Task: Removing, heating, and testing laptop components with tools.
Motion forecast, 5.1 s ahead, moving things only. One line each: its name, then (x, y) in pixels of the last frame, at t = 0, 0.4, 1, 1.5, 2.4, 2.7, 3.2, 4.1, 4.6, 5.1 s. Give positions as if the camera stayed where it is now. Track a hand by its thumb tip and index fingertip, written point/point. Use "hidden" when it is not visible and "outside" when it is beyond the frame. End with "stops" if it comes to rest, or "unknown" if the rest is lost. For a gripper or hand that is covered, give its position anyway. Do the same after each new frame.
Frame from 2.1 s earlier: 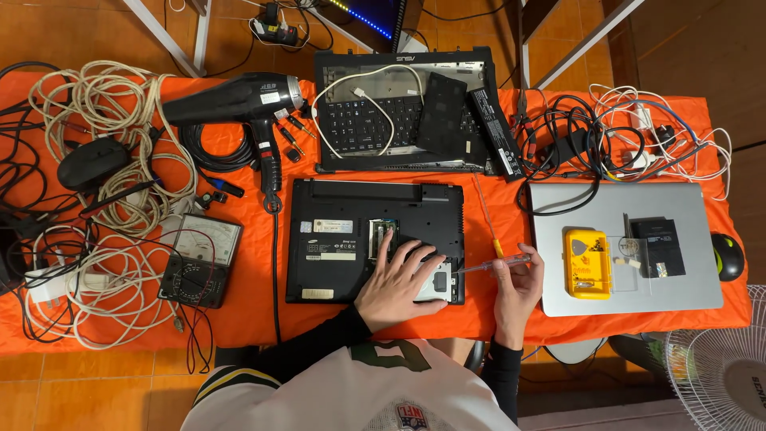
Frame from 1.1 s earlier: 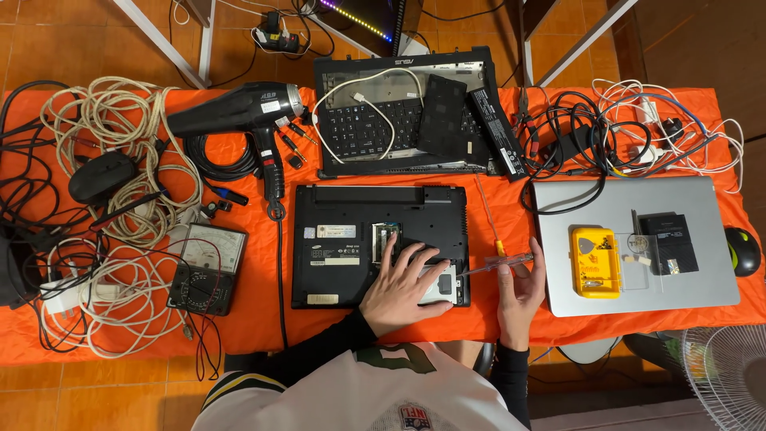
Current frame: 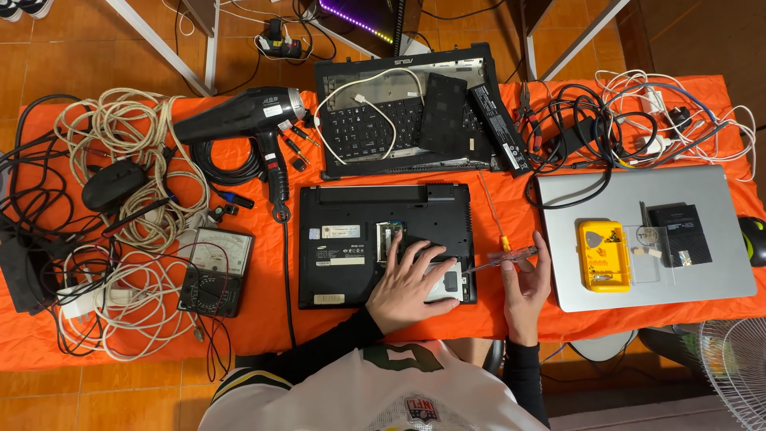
clear red-handled screwdriver: (504, 260) (507, 261) (510, 264) (528, 254) (497, 124) (483, 68) (471, 157) (475, 163) (467, 168) (461, 174)
silver laptop drive with white label: (440, 283) (440, 283) (440, 283) (440, 283) (440, 283) (440, 283) (442, 282) (420, 268) (401, 260) (366, 202)
left hand: (455, 304)/(450, 261) (455, 306)/(450, 258) (455, 307)/(450, 256) (457, 305)/(451, 255) (457, 324)/(452, 270) (452, 314)/(453, 267) (451, 319)/(445, 266) (410, 280)/(434, 240) (373, 242)/(419, 236) (335, 186)/(388, 174)
right hand: (503, 262)/(533, 233) (505, 265)/(532, 244) (510, 265)/(537, 250) (535, 257)/(566, 238) (511, 30)/(519, 48) (501, 47)/(511, 52) (477, 148)/(502, 123) (475, 164)/(496, 144) (468, 166)/(493, 136) (463, 168)/(480, 134)

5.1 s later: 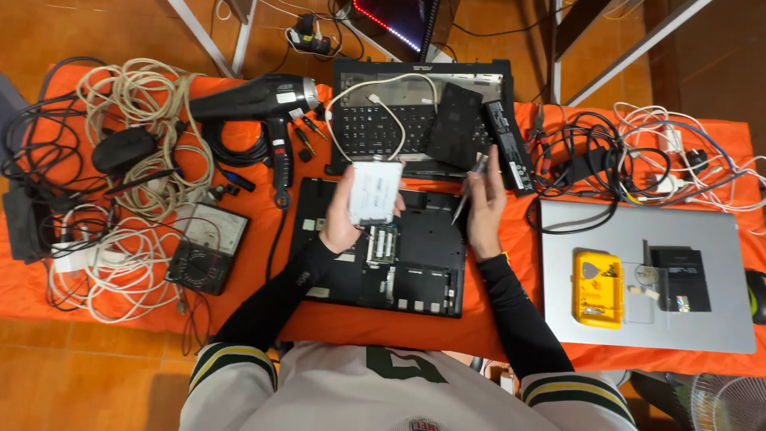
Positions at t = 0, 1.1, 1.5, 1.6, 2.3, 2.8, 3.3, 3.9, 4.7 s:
clear red-handled screwdriver: (472, 182) (490, 221) stops
silver laptop drive with white label: (375, 193) (371, 182) (365, 183) (362, 182) (397, 214) (423, 201) (417, 205) (417, 218) (414, 214)
small black drive connector adapter: hidden (372, 216) (373, 214) (372, 214) hidden hidden (445, 190) hidden hidden
left hand: (348, 167)/(400, 167) (335, 160)/(387, 152) (326, 168)/(380, 155) (325, 169)/(377, 153) (421, 242)/(398, 175) (425, 229)/(413, 177) (418, 225)/(420, 175) (422, 241)/(427, 184) (425, 237)/(427, 184)
right hand: (474, 176)/(497, 147) (479, 190)/(475, 184) (395, 215)/(384, 200) (388, 224)/(380, 210) (416, 200)/(397, 193) (451, 186)/(438, 172) (440, 195)/(431, 182) (442, 193)/(442, 211) (440, 196)/(444, 182)

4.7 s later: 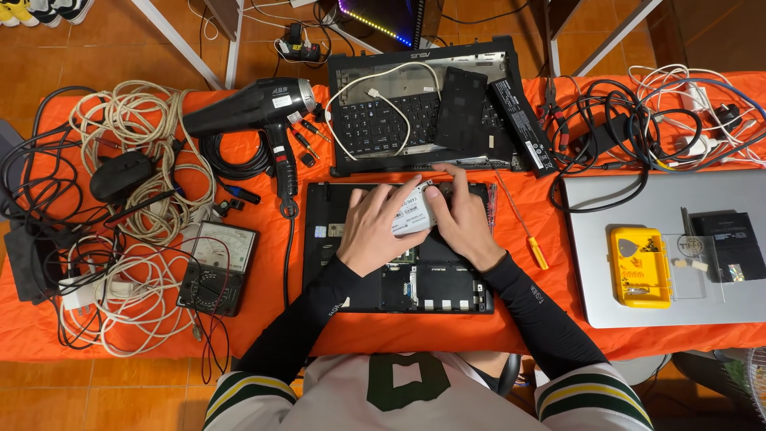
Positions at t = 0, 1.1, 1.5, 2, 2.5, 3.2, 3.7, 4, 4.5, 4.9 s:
silver laptop drive with white label: (410, 210) (417, 219) (416, 219) (417, 217) (388, 188) stops
small black drive connector adapter: hidden hidden hidden hidden (490, 154) (480, 151) (472, 151) (466, 152) (473, 148) (470, 147)
left hand: (424, 232)/(417, 178) (426, 236)/(433, 184) (424, 238)/(434, 184) (425, 240)/(433, 182) (407, 207)/(386, 147) stops
right hand: (432, 189)/(436, 173) (436, 196)/(433, 206) (438, 198)/(435, 207) (440, 196)/(444, 210) (501, 155)/(484, 177) (496, 151)/(467, 149) (476, 154)/(467, 134) (467, 156)/(466, 138) stops

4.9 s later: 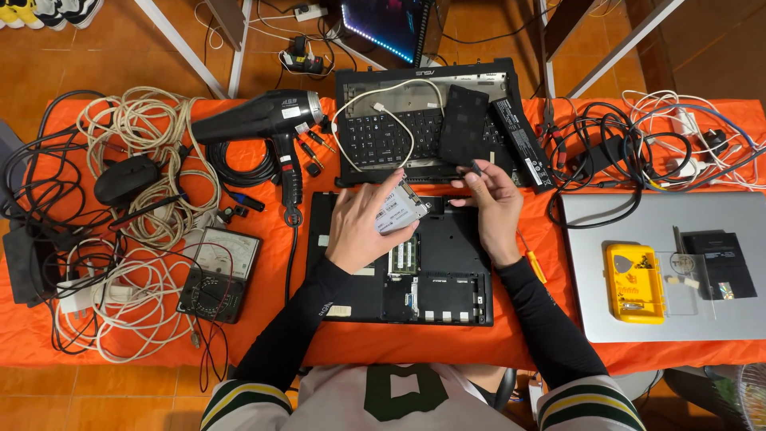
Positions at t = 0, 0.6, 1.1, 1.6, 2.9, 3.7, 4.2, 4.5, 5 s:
small black drive connector adapter: (472, 171) (474, 173) (472, 178) (465, 176) (462, 178) (468, 176) (468, 176) (465, 176) (460, 183)
right hand: (470, 176)/(469, 162) (466, 177)/(468, 166) (465, 179)/(457, 173) (456, 182)/(450, 165) (455, 183)/(449, 163) (461, 184)/(463, 155) (458, 184)/(462, 158) (459, 183)/(456, 158) (454, 188)/(449, 174)

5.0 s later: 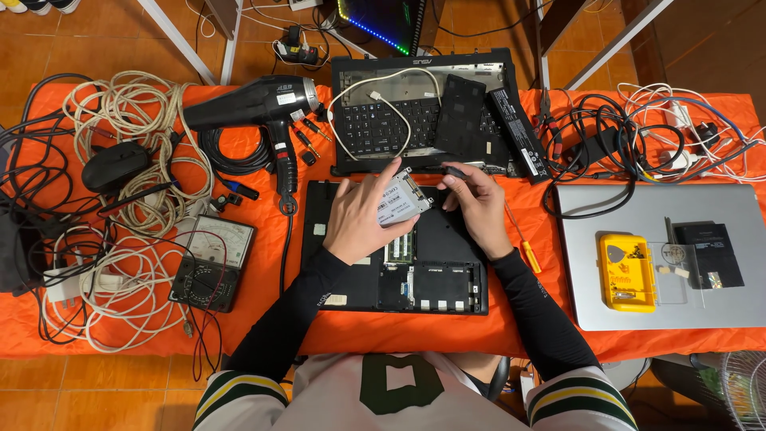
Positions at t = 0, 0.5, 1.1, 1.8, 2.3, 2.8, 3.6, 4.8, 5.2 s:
silver laptop drive with white label: (400, 199) (399, 200) (399, 200) (398, 198) (393, 196) (390, 199) (386, 197) stops
small black drive connector adapter: (456, 174) (449, 173) (449, 171) (451, 172) (453, 172) (457, 167) (509, 152) (497, 148) (482, 154)
left hand: (413, 222)/(395, 159) (414, 222)/(396, 160) (414, 222)/(399, 163) (414, 219)/(397, 163) (413, 216)/(384, 164) (411, 216)/(381, 168) (407, 213)/(375, 167) (407, 211)/(367, 167) (408, 212)/(369, 168)
right hand: (451, 178)/(445, 165) (446, 179)/(440, 164) (442, 179)/(438, 164) (445, 179)/(439, 165) (446, 179)/(442, 161) (459, 174)/(454, 158) (505, 153)/(509, 148) (503, 153)/(508, 146) (493, 157)/(496, 144)

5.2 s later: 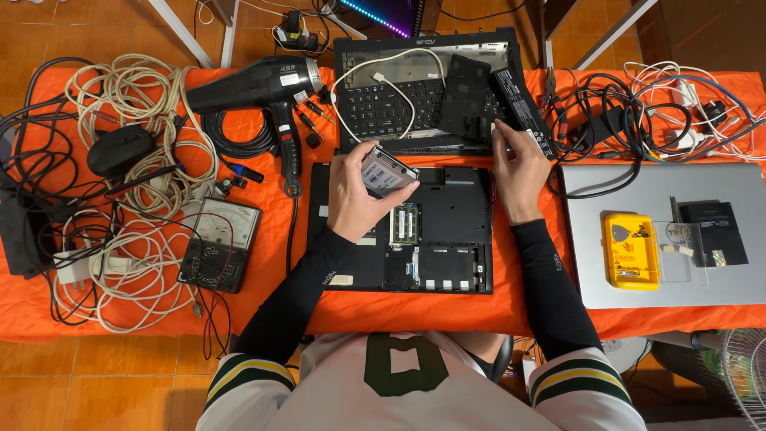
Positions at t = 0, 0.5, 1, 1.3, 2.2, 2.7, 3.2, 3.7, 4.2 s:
silver laptop drive with white label: (387, 174) (389, 178) (401, 170) (407, 174) (409, 173) (409, 173) (414, 179) (408, 177) (404, 181)
left hand: (412, 187)/(372, 143) (408, 203)/(374, 147) (391, 177)/(377, 156) (397, 181)/(385, 161) (397, 181)/(387, 159) (398, 181)/(388, 160) (400, 184)/(393, 168) (397, 181)/(389, 164) (396, 187)/(388, 171)
right hand: (496, 132)/(500, 118) (399, 213)/(413, 196) (424, 183)/(425, 178) (425, 184)/(429, 181) (422, 186)/(427, 185) (424, 186)/(428, 183) (423, 190)/(429, 185) (421, 193)/(430, 184) (418, 197)/(425, 188)

